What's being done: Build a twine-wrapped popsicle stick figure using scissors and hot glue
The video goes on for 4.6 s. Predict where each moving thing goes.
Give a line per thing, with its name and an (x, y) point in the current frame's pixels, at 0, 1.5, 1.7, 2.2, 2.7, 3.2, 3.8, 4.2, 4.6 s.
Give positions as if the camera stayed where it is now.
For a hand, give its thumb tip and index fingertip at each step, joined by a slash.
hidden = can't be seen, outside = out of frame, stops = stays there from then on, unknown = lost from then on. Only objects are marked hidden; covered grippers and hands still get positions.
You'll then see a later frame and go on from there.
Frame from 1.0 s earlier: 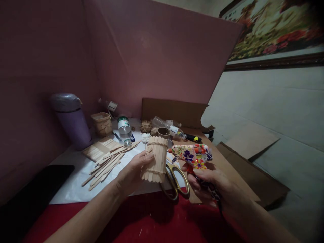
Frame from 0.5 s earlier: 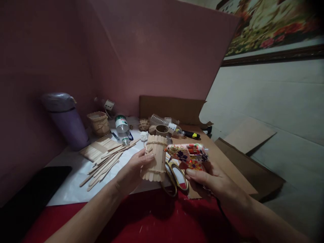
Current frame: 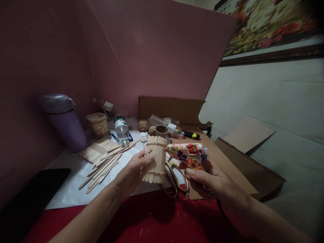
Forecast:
left hand: (156, 157)/(162, 150) (151, 155)/(159, 149) stops
right hand: (185, 169)/(195, 184) (185, 168)/(197, 187) (185, 167)/(197, 186) (184, 171)/(194, 184) (189, 169)/(201, 188) (184, 170)/(195, 186) (183, 173)/(192, 185) (183, 171)/(195, 188) (183, 172)/(196, 190)

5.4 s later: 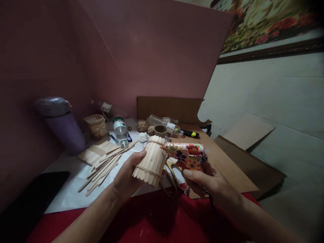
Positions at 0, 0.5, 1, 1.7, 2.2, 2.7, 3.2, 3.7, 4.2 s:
twine-wrapped popsicle stick cylinder: (151, 161) (152, 159) (152, 160) (152, 159) (152, 159) (152, 159) (149, 155) (128, 142) (130, 144)
floral hot glue gun: (189, 154) (186, 157) (188, 156) (188, 156) (187, 158) (210, 144) (202, 157) (206, 162) (206, 162)
left hand: (147, 152)/(162, 153) (148, 154)/(158, 150) (149, 154)/(159, 148) (148, 155)/(158, 149) (148, 154)/(158, 149) (148, 153)/(159, 150) (144, 150)/(155, 145) (121, 139)/(131, 131) (123, 139)/(134, 132)
right hand: (183, 170)/(192, 183) (182, 172)/(194, 189) (183, 171)/(196, 190) (184, 172)/(194, 190) (185, 173)/(194, 191) (204, 154)/(210, 164) (206, 162)/(203, 158) (174, 164)/(173, 167) (151, 163)/(148, 165)

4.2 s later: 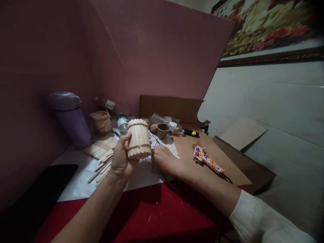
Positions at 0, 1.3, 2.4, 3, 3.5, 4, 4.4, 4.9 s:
twine-wrapped popsicle stick cylinder: (138, 139) (155, 151) (154, 151) (155, 150) (155, 152) stops
left hand: (133, 133)/(142, 128) (153, 144)/(161, 144) (153, 144)/(161, 145) (153, 144)/(160, 144) (155, 145)/(163, 146) (156, 145)/(163, 145) stops
right hand: (155, 158)/(152, 160) (169, 140)/(168, 140) (172, 136)/(172, 138) (170, 140)/(167, 136) (169, 141)/(168, 139) (168, 140)/(171, 140) (167, 142)/(170, 141) (165, 142)/(169, 142)

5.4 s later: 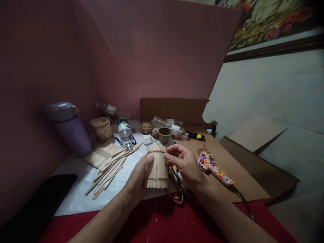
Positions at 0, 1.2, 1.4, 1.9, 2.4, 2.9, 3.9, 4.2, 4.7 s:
twine-wrapped popsicle stick cylinder: (156, 166) (157, 167) (156, 166) (156, 166) (156, 165) (156, 166) (156, 165) (156, 166) (136, 151)
left hand: (156, 156)/(161, 154) (157, 156)/(160, 152) (155, 156)/(159, 153) (156, 156)/(158, 152) (155, 155)/(160, 152) (154, 155)/(159, 151) (153, 155)/(157, 149) (155, 155)/(158, 149) (135, 143)/(139, 141)
right hand: (164, 155)/(167, 152) (163, 156)/(165, 154) (164, 156)/(166, 154) (163, 156)/(164, 154) (164, 154)/(164, 154) (165, 157)/(159, 155) (165, 156)/(161, 153) (163, 156)/(160, 156) (179, 140)/(180, 146)

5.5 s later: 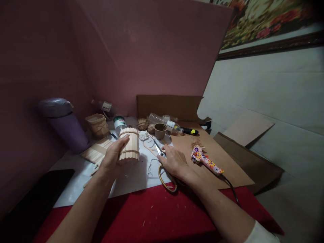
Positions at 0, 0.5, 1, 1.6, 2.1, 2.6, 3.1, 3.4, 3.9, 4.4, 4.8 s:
twine-wrapped popsicle stick cylinder: (129, 145) (126, 143) (112, 140) (106, 140) (108, 140) (133, 154) (135, 155) (124, 153) stops
wooden popsicle stick: (153, 153) (153, 153) (153, 153) (147, 152) (146, 151) (152, 146) (153, 148) (149, 149) (147, 153) (145, 157) (152, 149)
left hand: (129, 138)/(133, 137) (128, 138)/(127, 136) (112, 133)/(112, 130) (106, 132)/(103, 130) (108, 132)/(106, 131) (141, 146)/(134, 143) (136, 144)/(130, 139) (140, 143)/(141, 140) (152, 153)/(151, 151) (147, 146)/(147, 157) (145, 147)/(144, 151)
right hand: (160, 155)/(162, 151) (164, 156)/(165, 149) (157, 152)/(158, 153) (155, 152)/(156, 153) (148, 151)/(150, 147) (154, 150)/(155, 152) (154, 155)/(156, 155) (152, 158)/(153, 160) (149, 161)/(150, 164) (147, 163)/(150, 166) (155, 158)/(156, 162)

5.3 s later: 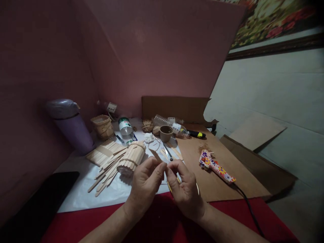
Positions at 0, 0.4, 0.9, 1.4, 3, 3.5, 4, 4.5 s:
twine-wrapped popsicle stick cylinder: (132, 159) (132, 159) (132, 159) (132, 159) (132, 159) (132, 159) (141, 155) (144, 162)
wooden popsicle stick: (158, 158) (157, 163) (159, 176) (180, 155) hidden (124, 148) (137, 143) (138, 142)
left hand: (165, 163)/(163, 174) (164, 168)/(166, 178) (146, 162)/(157, 168) (142, 153)/(145, 162) (150, 157)/(151, 151) (115, 139)/(117, 141) (131, 146)/(132, 155) (129, 146)/(130, 152)
right hand: (168, 170)/(167, 175) (169, 171)/(168, 179) (163, 178)/(162, 186) (203, 150)/(193, 156) (158, 174)/(161, 184) (154, 179)/(153, 165) (138, 186)/(145, 161) (179, 145)/(175, 146)

